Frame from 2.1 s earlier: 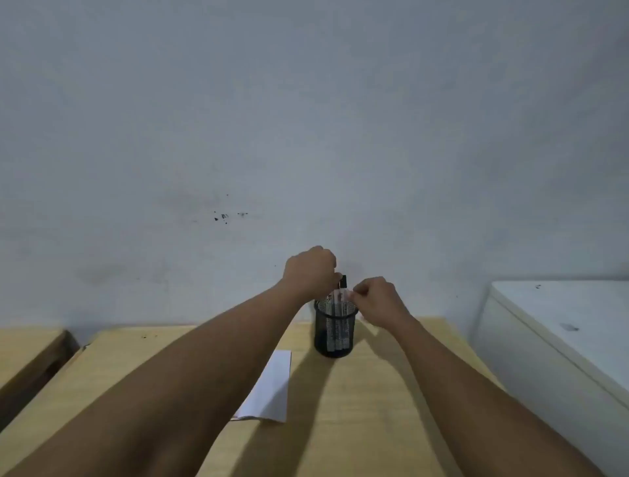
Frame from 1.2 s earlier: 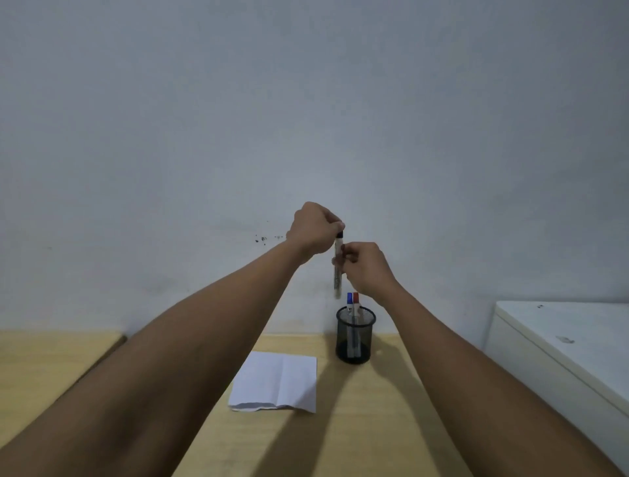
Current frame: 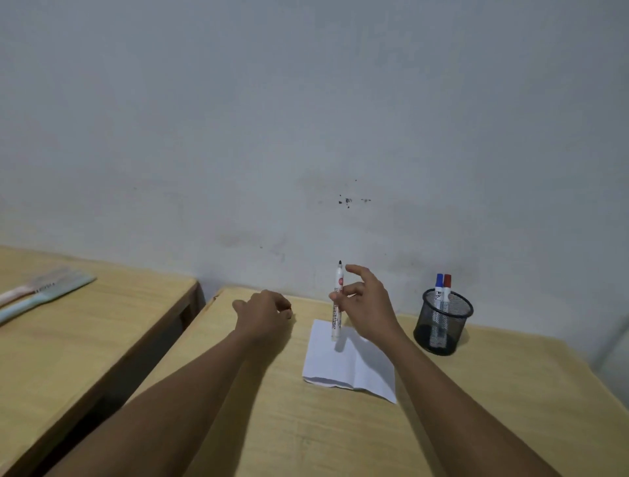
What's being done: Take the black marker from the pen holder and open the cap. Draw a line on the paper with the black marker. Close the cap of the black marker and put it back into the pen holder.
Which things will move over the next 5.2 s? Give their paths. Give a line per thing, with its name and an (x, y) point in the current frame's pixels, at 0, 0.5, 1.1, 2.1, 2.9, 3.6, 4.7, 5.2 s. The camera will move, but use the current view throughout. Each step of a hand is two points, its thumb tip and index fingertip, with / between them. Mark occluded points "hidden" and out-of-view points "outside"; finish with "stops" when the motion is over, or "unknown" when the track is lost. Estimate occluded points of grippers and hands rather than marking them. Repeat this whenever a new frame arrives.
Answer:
black marker with white barrel: (337, 301) (346, 284) (343, 300) (342, 300) (361, 282) (430, 254) (491, 265) (459, 306)
black marker cap: hidden hidden (288, 317) (288, 317) (318, 297) (358, 270) (502, 233) (464, 278)
left hand: (287, 306)/(290, 309) (310, 333)/(305, 315) (316, 366)/(319, 337) (310, 369)/(316, 336) (312, 346)/(307, 324) (359, 264)/(359, 266) (484, 243)/(469, 230) (454, 274)/(452, 286)
right hand: (332, 293)/(342, 269) (342, 287)/(340, 272) (324, 305)/(326, 311) (323, 305)/(324, 313) (341, 284)/(341, 291) (401, 251)/(393, 262) (489, 250)/(498, 231) (464, 281)/(460, 264)

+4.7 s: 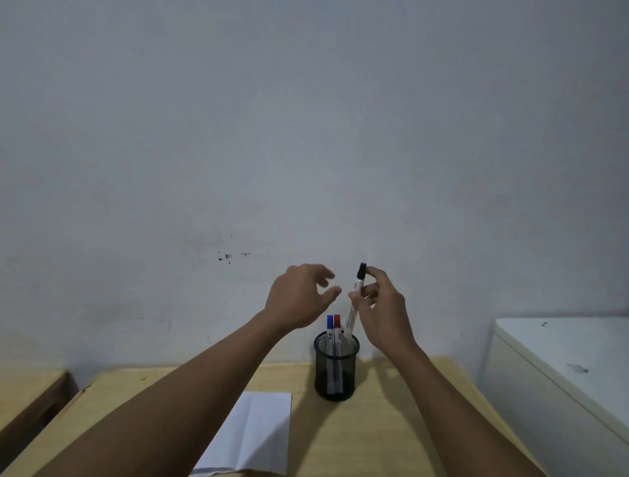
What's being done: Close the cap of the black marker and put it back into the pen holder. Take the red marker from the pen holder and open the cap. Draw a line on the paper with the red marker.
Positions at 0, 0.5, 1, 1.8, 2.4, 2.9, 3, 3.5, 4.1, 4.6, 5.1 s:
black marker with white barrel: (355, 303) (347, 346) (340, 355) stops
black marker cap: (362, 271) (349, 316) (342, 322) stops
red marker with white barrel: (338, 354) (339, 352) (333, 311) (273, 265) (253, 323) (248, 349) (245, 351) (231, 362) (239, 370) stops
red marker cap: (337, 321) (340, 322) (331, 277) (228, 260) (193, 345) (173, 395) (169, 404) (165, 404) (159, 405) stops
left hand: (343, 284)/(334, 272) (341, 313)/(340, 325) (328, 267)/(336, 273) (223, 255)/(231, 259) (182, 322)/(183, 323) (167, 397)/(168, 374) (168, 401)/(168, 373) (196, 441)/(205, 410) (188, 455)/(200, 408) stops
right hand: (352, 289)/(359, 269) (349, 320)/(345, 303) (337, 295)/(345, 277) (256, 259)/(255, 258) (231, 333)/(236, 320) (230, 353)/(232, 354) (228, 354)/(229, 354) (207, 368)/(206, 370) (214, 377)/(215, 385) (210, 379)/(213, 388) (211, 384)/(210, 390)

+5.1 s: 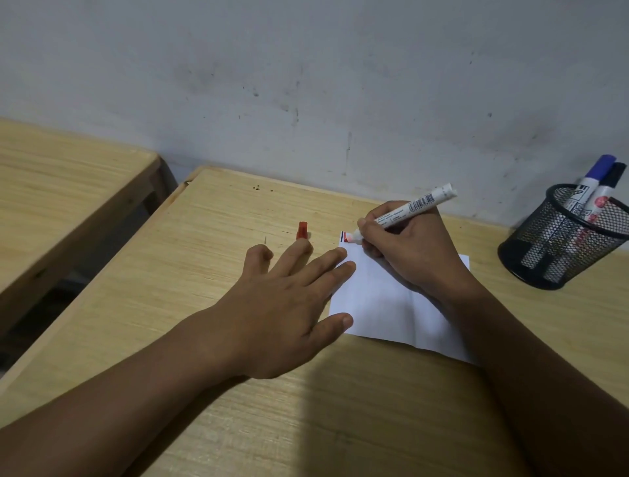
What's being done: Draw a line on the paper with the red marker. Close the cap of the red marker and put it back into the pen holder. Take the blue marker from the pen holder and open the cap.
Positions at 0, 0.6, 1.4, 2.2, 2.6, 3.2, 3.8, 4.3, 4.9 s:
red marker with white barrel: (402, 213) (466, 177) hidden outside outside (590, 229) stops
red marker cap: (302, 230) (302, 230) hidden outside outside (617, 178) stops
blue marker with white barrel: (568, 211) (568, 211) (568, 211) (568, 211) (568, 211) (606, 175) outside outside (518, 185)
blue marker cap: (601, 167) (601, 167) (601, 167) (601, 167) (601, 167) (625, 110) outside outside (305, 221)
left hand: (351, 310)/(355, 252) (347, 249)/(330, 226) unknown
right hand: (359, 220)/(359, 227) (418, 168)/(414, 177) unknown

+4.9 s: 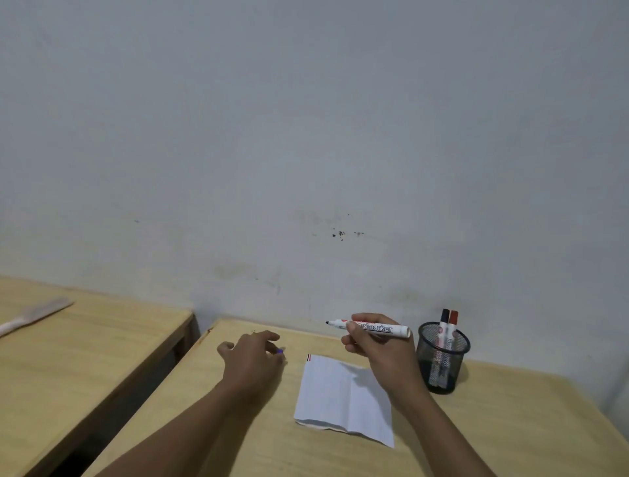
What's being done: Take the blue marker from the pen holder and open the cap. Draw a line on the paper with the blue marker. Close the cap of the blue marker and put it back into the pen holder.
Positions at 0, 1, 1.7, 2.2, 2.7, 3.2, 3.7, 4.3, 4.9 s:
blue marker with white barrel: (370, 328) (343, 340) (344, 337) (344, 338) (355, 332) (394, 313) (461, 276) (480, 277) (464, 320)
blue marker cap: (280, 351) (278, 354) (278, 354) (278, 354) (278, 354) (289, 338) (403, 292) (461, 274) (477, 291)
left hand: (279, 346)/(278, 333) (307, 401)/(311, 376) (303, 401)/(310, 372) (302, 401)/(309, 371) (307, 410)/(306, 379) (299, 338)/(294, 342) (408, 300)/(405, 292) (475, 277)/(475, 269) (458, 359)/(443, 304)
right hand: (352, 325)/(352, 321) (320, 343)/(321, 351) (318, 343)/(318, 348) (317, 345)/(318, 351) (330, 332)/(329, 340) (369, 308)/(364, 319) (431, 271)/(423, 286) (474, 297)/(487, 272) (469, 309)/(474, 281)

